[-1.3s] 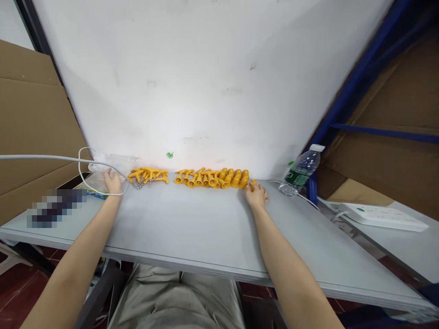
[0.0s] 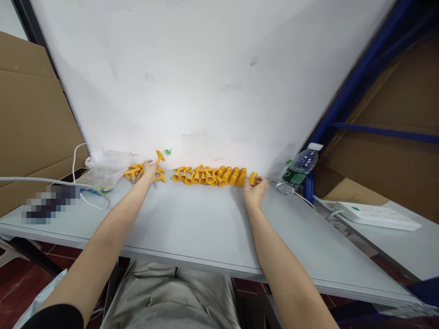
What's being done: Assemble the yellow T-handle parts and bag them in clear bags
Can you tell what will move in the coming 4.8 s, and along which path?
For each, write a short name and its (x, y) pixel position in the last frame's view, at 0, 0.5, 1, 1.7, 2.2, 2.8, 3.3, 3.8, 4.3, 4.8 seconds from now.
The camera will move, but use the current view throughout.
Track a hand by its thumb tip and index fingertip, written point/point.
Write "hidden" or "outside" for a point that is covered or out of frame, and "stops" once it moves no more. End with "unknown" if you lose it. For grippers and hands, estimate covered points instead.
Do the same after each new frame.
yellow plastic sleeve: (253, 178) (213, 167) (199, 181) stops
yellow T-handle with metal screw: (159, 158) (165, 170) (169, 172) (182, 178) stops
left hand: (157, 164)/(153, 160) (177, 172)/(172, 169) (171, 168)/(171, 168) (179, 181)/(180, 167) (182, 181)/(183, 176) stops
right hand: (248, 179)/(253, 177) (209, 169)/(207, 161) (198, 184)/(195, 176) (196, 185)/(194, 176) (202, 176)/(203, 187) (200, 181)/(199, 171) (200, 178)/(199, 175) (202, 172)/(205, 181) (201, 176)/(206, 185) (203, 179)/(202, 177)

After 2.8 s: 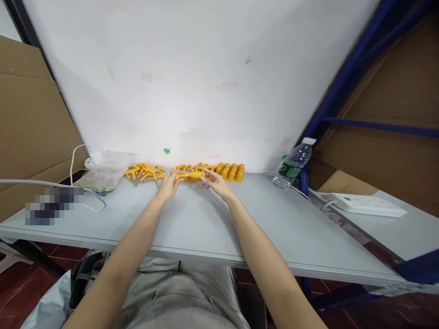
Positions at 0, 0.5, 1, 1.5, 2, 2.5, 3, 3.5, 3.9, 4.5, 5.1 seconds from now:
yellow T-handle with metal screw: (182, 176) (182, 176) (182, 177) (182, 178) (182, 178) (182, 177) (183, 178) (187, 169) (202, 163) hidden hidden
left hand: (184, 179)/(182, 174) (183, 178)/(182, 175) (184, 179)/(183, 175) (184, 178)/(184, 174) (184, 179)/(184, 174) (185, 179)/(183, 174) (186, 180)/(185, 174) (180, 174)/(181, 167) (178, 174)/(180, 168) stops
right hand: (200, 178)/(199, 168) (200, 175)/(198, 172) (202, 169)/(204, 178) (201, 173)/(206, 182) (202, 176)/(201, 174) (201, 168)/(206, 181) (203, 168)/(202, 179) (201, 172)/(198, 175) (201, 174)/(199, 168) (207, 165)/(207, 163) (234, 174)/(228, 174)

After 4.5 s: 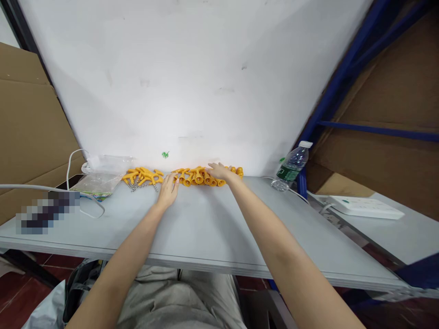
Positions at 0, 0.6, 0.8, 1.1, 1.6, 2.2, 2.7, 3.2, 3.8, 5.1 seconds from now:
yellow plastic sleeve: hidden (228, 185) (228, 185) (227, 184) (210, 190) (210, 189) (209, 189) (209, 188) (198, 183) (199, 181)
yellow T-handle with metal screw: hidden hidden hidden hidden hidden (150, 174) (153, 165) (166, 178) (174, 179) (181, 181)
left hand: (178, 180)/(180, 174) (174, 179)/(176, 174) (162, 176)/(164, 173) (150, 178)/(150, 175) (156, 178)/(155, 175) (157, 178)/(154, 178) (158, 162)/(155, 166) (162, 167)/(163, 176) (169, 171)/(171, 177) (180, 184)/(182, 178)
right hand: (206, 169)/(206, 167) (233, 177)/(227, 177) (229, 181)/(227, 176) (230, 183)/(227, 183) (208, 188)/(209, 184) (206, 191)/(209, 188) (205, 193)/(209, 191) (205, 193)/(208, 190) (200, 188)/(197, 181) (198, 186)/(199, 175)

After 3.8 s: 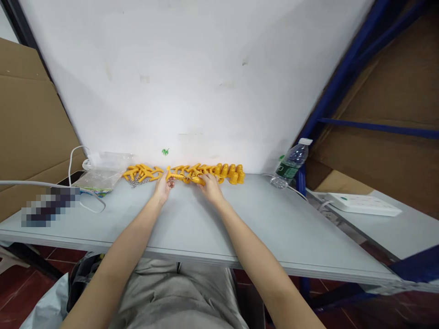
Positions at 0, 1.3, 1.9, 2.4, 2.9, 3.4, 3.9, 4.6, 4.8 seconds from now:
yellow plastic sleeve: (198, 180) (198, 178) (195, 178) (196, 177) (194, 176) (194, 177) (193, 179) (203, 169) (200, 173)
yellow T-handle with metal screw: (174, 175) (180, 178) (180, 177) (181, 177) (180, 178) (180, 178) (180, 179) (195, 159) (196, 162)
left hand: (169, 168)/(170, 173) (180, 180)/(182, 175) (180, 179)/(181, 174) (183, 179)/(182, 174) (182, 178)/(180, 176) (182, 180)/(180, 176) (182, 179)/(180, 176) (172, 175)/(170, 167) (173, 175)/(172, 168)
right hand: (199, 184)/(196, 178) (197, 183)/(198, 172) (198, 177)/(197, 180) (201, 169)/(201, 183) (197, 178)/(195, 169) (198, 177)/(195, 175) (198, 176)/(197, 177) (200, 172)/(201, 165) (199, 175)/(195, 166)

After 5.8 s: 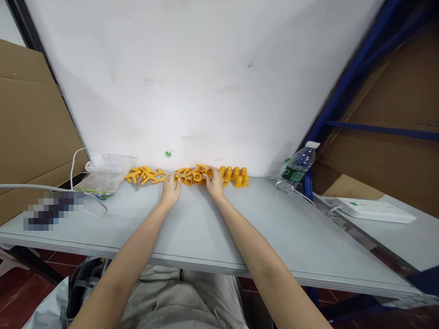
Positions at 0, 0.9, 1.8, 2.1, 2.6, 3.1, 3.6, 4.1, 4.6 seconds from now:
yellow plastic sleeve: (237, 182) hidden (238, 184) (237, 185) (234, 184) (234, 186) (207, 181) (203, 181) (201, 181)
yellow T-handle with metal screw: hidden hidden hidden (158, 174) (158, 170) (172, 182) (175, 182) (176, 183) (185, 181)
left hand: (179, 179)/(179, 174) (180, 181)/(180, 175) (167, 182)/(170, 178) (163, 183)/(165, 178) (163, 171)/(158, 169) (169, 175)/(168, 176) (172, 176)/(173, 175) (174, 176)/(177, 174) (186, 184)/(182, 169)
right hand: (206, 174)/(206, 168) (214, 174)/(218, 163) (234, 183)/(234, 180) (233, 183)/(234, 180) (229, 180)/(233, 181) (228, 182)/(230, 181) (208, 185)/(204, 179) (204, 184)/(199, 177) (203, 184)/(198, 176)

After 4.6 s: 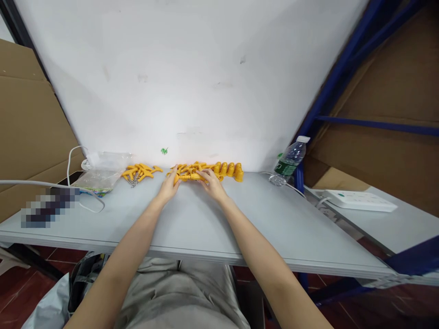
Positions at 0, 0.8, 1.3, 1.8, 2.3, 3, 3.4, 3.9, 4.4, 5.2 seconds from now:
yellow plastic sleeve: (195, 176) (197, 177) (196, 176) (194, 175) (194, 175) (200, 165) (190, 168) hidden hidden hidden
yellow T-handle with metal screw: (181, 177) (182, 176) (181, 176) (180, 176) (180, 176) (185, 159) (186, 162) hidden hidden hidden
left hand: (182, 180)/(178, 165) (181, 180)/(182, 174) (181, 178)/(179, 172) (181, 179)/(179, 172) (182, 179)/(180, 173) (178, 174)/(172, 162) (174, 173)/(172, 167) (176, 174)/(174, 168) (177, 175)/(177, 170) (170, 175)/(171, 172)
right hand: (198, 180)/(193, 172) (202, 170)/(203, 183) (201, 171)/(199, 180) (199, 175)/(198, 176) (198, 176)/(197, 170) (198, 164)/(204, 164) (190, 173)/(183, 168) (209, 166)/(211, 154) (230, 179)/(232, 178) (232, 170)/(234, 166)

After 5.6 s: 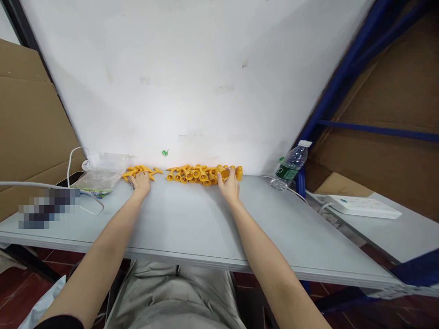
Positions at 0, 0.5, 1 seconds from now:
yellow plastic sleeve: (224, 174) (221, 171) (203, 170)
yellow T-handle with metal screw: (142, 172) (149, 165) (169, 177)
left hand: (146, 179)/(147, 176) (150, 169)/(148, 163) (165, 171)/(164, 172)
right hand: (220, 174)/(225, 168) (217, 175)/(223, 168) (203, 176)/(205, 167)

